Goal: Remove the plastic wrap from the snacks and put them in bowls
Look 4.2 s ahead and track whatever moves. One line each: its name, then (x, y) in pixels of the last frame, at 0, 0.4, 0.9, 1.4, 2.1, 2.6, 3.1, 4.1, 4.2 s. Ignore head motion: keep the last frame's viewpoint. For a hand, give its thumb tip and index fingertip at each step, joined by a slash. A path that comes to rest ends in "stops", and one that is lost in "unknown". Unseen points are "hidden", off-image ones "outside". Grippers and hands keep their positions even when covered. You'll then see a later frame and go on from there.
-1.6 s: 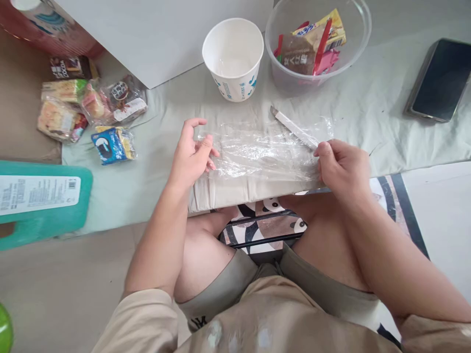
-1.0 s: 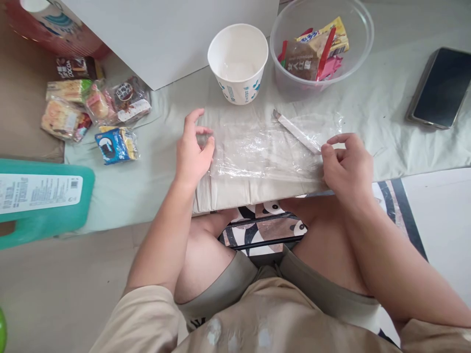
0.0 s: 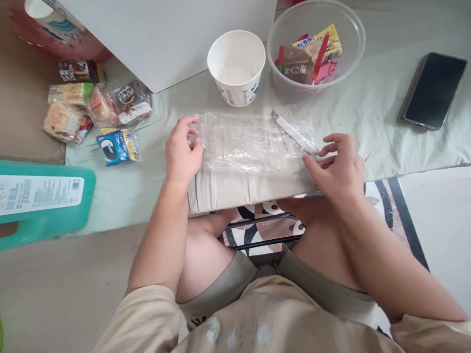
clear plastic wrap sheet: (256, 143) (251, 145) (262, 160) (256, 157) (249, 141) (247, 142) (249, 146) (247, 148) (243, 150)
left hand: (203, 140)/(198, 122) (223, 146)/(219, 133) (268, 197)/(274, 185) (231, 159)/(232, 169) (225, 138)/(234, 149) (221, 155)/(215, 130) (230, 167)/(245, 149) (225, 155)/(227, 149) (223, 153)/(226, 146)
right hand: (304, 158)/(320, 143) (299, 161)/(306, 146) (314, 154)/(320, 143) (297, 174)/(297, 139) (261, 149)/(262, 146) (272, 146)/(269, 118) (263, 154)/(245, 141) (264, 154)/(259, 135) (266, 150)/(263, 119)

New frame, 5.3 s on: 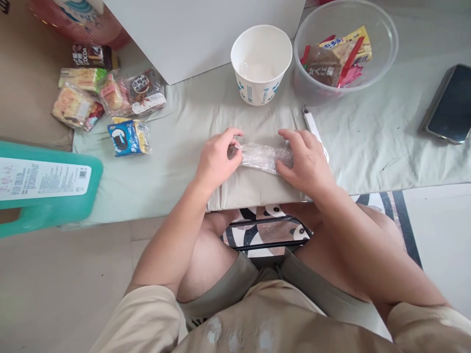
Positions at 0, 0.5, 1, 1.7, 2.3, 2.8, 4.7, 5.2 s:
clear plastic wrap sheet: (263, 158) (269, 170) (274, 170) (275, 177) (268, 178) (265, 150) (256, 69) (256, 66)
left hand: (236, 150)/(243, 137) (256, 148)/(247, 126) (263, 161)/(258, 148) (266, 167)/(249, 160) (255, 163)/(242, 159) (266, 156)/(262, 153) (269, 56)/(277, 39) (151, 147)/(124, 119)
right hand: (280, 159)/(277, 134) (265, 169)/(271, 170) (270, 169)/(279, 168) (277, 148)/(282, 152) (261, 165)/(273, 158) (266, 158)/(278, 162) (267, 113)/(268, 119) (246, 133)/(248, 135)

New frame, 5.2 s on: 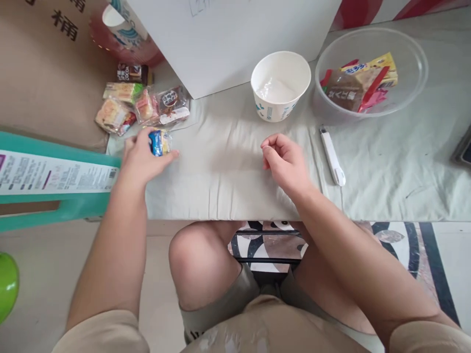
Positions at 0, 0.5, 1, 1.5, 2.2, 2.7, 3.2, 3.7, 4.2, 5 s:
white utility knife: (332, 156) (332, 156) (332, 156) (332, 156) (332, 156) (332, 156) (327, 153) (303, 149) (297, 156) (331, 145)
black smartphone: (465, 149) (465, 149) outside outside outside outside outside stops
blue snack packet: (157, 143) (234, 158) (290, 151) (300, 153) (302, 152) (301, 147) (289, 142) (276, 135) (276, 131) (265, 151)
yellow snack packet: (166, 143) (239, 150) (295, 144) (305, 148) (306, 147) (306, 142) (291, 138) (280, 143) (280, 142) (266, 156)
clear plastic wrap sheet: (161, 143) (237, 153) (292, 148) (302, 151) (304, 150) (304, 144) (290, 139) (286, 140) (285, 141) (266, 150)
left hand: (172, 154)/(152, 128) (215, 142)/(235, 137) (273, 124)/(291, 127) (285, 128)/(302, 130) (289, 128)/(302, 134) (279, 117)/(297, 130) (291, 151)/(280, 132) (293, 146)/(271, 127) (281, 143)/(266, 130) (265, 160)/(258, 144)
right hand: (262, 149)/(263, 151) (297, 154)/(296, 157) (470, 126)/outside (455, 150)/outside (455, 112)/outside (464, 103)/outside (325, 160)/(332, 161) (301, 157)/(300, 163) (297, 161)/(297, 178) (325, 146)/(324, 139)

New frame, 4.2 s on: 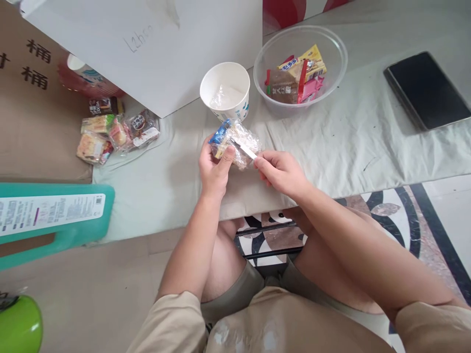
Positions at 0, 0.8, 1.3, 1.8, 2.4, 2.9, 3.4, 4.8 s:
white utility knife: (250, 154) (287, 137) (291, 140) stops
blue snack packet: (223, 136) (226, 154) (239, 157) (241, 163) (239, 155) (241, 150) (234, 163) (233, 161)
yellow snack packet: (232, 145) (229, 159) (242, 161) (248, 164) (255, 153) (258, 148) (251, 157) (247, 159)
clear plastic wrap sheet: (235, 143) (228, 152) (240, 152) (240, 163) (247, 154) (250, 149) (241, 155) (246, 181)
left hand: (230, 146)/(222, 136) (230, 162)/(220, 149) (224, 154)/(223, 162) (229, 156)/(221, 154) (194, 158)/(194, 155) (225, 155)/(213, 140) (216, 178)/(209, 186) (214, 170)/(215, 135)
right hand: (251, 158)/(258, 173) (282, 139)/(282, 132) (255, 163)/(250, 152) (250, 168)/(247, 154) (299, 137)/(301, 142) (278, 140)/(279, 124) (292, 171)/(291, 174) (245, 171)/(235, 146)

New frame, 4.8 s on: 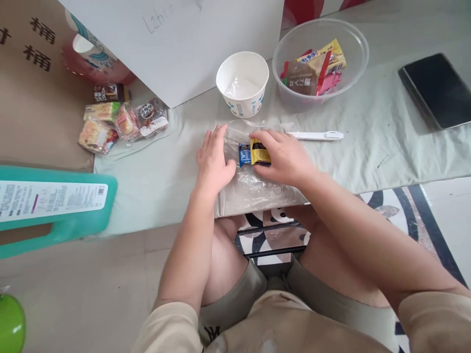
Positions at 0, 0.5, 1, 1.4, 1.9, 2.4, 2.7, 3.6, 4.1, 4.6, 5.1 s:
blue snack packet: (246, 154) (253, 146) (321, 75) (305, 69) (301, 81) stops
yellow snack packet: (260, 152) (269, 146) (348, 81) (333, 49) (363, 24) (348, 74) (332, 80) (347, 73) stops
clear plastic wrap sheet: (254, 176) (259, 168) (259, 168) (259, 168) (259, 168) (259, 168) (259, 168) (248, 167) (249, 163) (244, 165) (261, 147)
left hand: (225, 163)/(227, 127) (235, 138)/(244, 131) (255, 153)/(258, 142) (252, 154)/(257, 146) (252, 152)/(257, 145) (251, 153)/(257, 145) (252, 153)/(257, 145) (218, 152)/(218, 142) (247, 205)/(252, 185) (223, 186)/(234, 191) (224, 198)/(231, 176)
right hand: (258, 165)/(248, 138) (258, 162)/(255, 128) (310, 110)/(325, 51) (304, 79)/(298, 51) (338, 58)/(334, 18) (343, 80)/(331, 61) (336, 71)/(334, 69) (263, 173)/(250, 158) (270, 169)/(257, 158) (276, 215)/(264, 192) (299, 141)/(299, 149)

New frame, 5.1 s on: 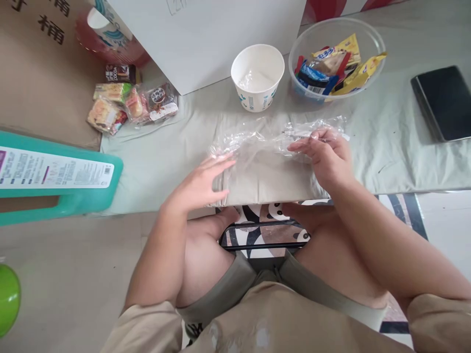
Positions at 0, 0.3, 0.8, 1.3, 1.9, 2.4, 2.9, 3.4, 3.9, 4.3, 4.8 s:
clear plastic wrap sheet: (269, 140) (253, 140) (246, 151) (251, 145) (251, 143) (253, 147) (258, 152) (251, 152) (261, 165) stops
left hand: (227, 188)/(236, 167) (205, 158)/(203, 170) (198, 146)/(190, 155) (199, 141)/(200, 149) (204, 133)/(206, 143) (207, 134)/(203, 130) (236, 158)/(247, 142) (263, 171)/(270, 161) (252, 174)/(260, 146) stops
right hand: (306, 138)/(306, 146) (297, 145)/(286, 155) (291, 147)/(292, 160) (298, 142)/(296, 139) (303, 145)/(303, 130) (303, 152)/(303, 127) (290, 165)/(276, 150) (308, 146)/(308, 134) (290, 162)/(291, 164) (288, 175)/(286, 176) (300, 166)/(296, 166)

